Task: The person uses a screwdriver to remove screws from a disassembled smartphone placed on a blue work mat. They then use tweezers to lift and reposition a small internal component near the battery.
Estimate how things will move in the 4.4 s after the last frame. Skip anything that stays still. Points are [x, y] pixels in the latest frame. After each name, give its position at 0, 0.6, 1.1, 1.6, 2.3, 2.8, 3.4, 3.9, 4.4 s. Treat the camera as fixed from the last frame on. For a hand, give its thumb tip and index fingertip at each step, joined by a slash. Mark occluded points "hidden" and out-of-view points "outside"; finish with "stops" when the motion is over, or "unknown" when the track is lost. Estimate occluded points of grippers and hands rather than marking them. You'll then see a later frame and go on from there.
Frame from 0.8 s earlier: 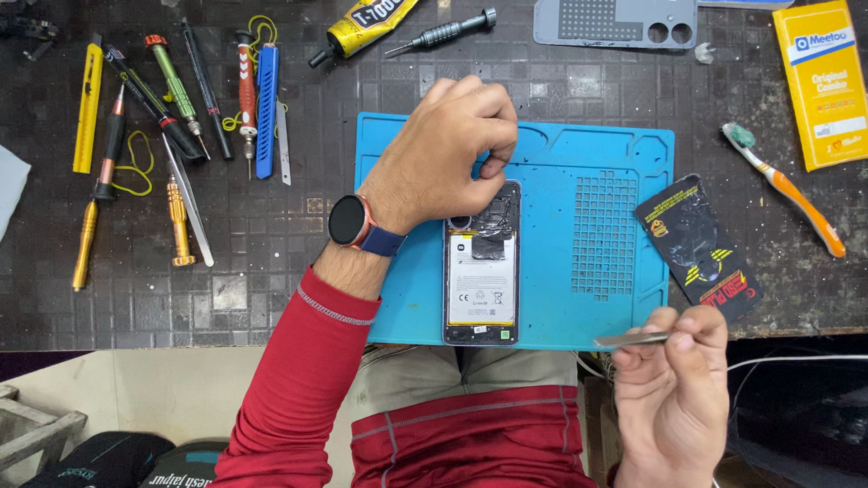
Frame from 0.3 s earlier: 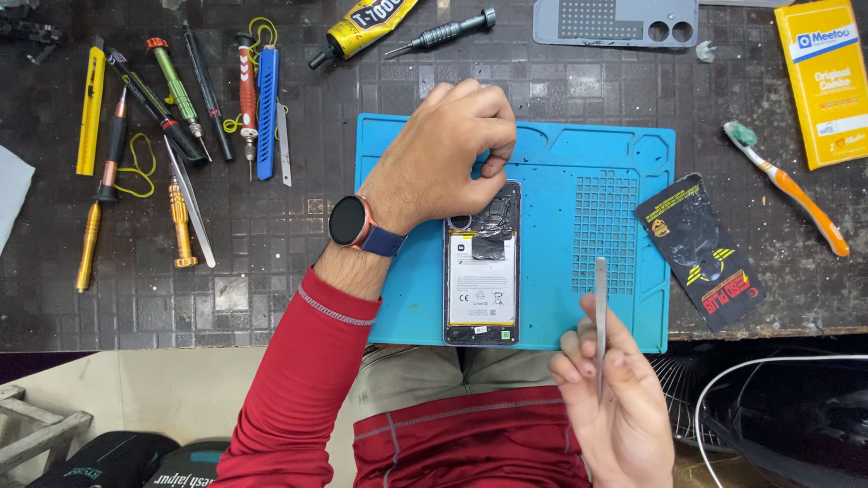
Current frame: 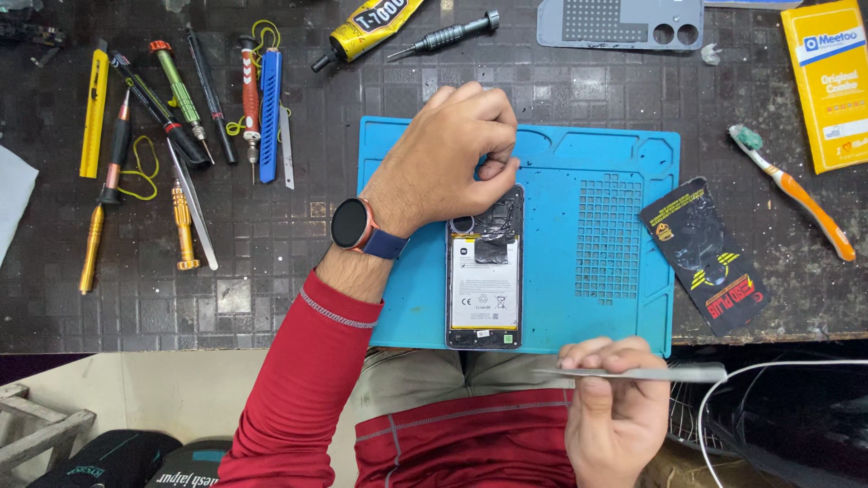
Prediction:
silver metal tweezers: [631, 373] [571, 396] [566, 397] [562, 385] [633, 324] [618, 203] [639, 209] [660, 215] [568, 334]
opened smartphone with exposed battery: [484, 268] [484, 268] [484, 268] [484, 268] [484, 268] [484, 268] [472, 278] [492, 283] [497, 245]
left hand: [514, 166]/[474, 173] [526, 184]/[490, 179] [538, 232]/[518, 193] [528, 255]/[525, 210] [529, 210]/[527, 200] [529, 203]/[523, 197] [542, 310]/[446, 232] [467, 325]/[512, 234] [441, 269]/[518, 204]
right hand: [590, 374]/[607, 362] [536, 362]/[577, 373] [534, 357]/[570, 372] [531, 343]/[564, 362] [591, 314]/[627, 303] [580, 218]/[588, 197] [612, 214]/[615, 196] [622, 221]/[633, 206] [527, 317]/[561, 318]

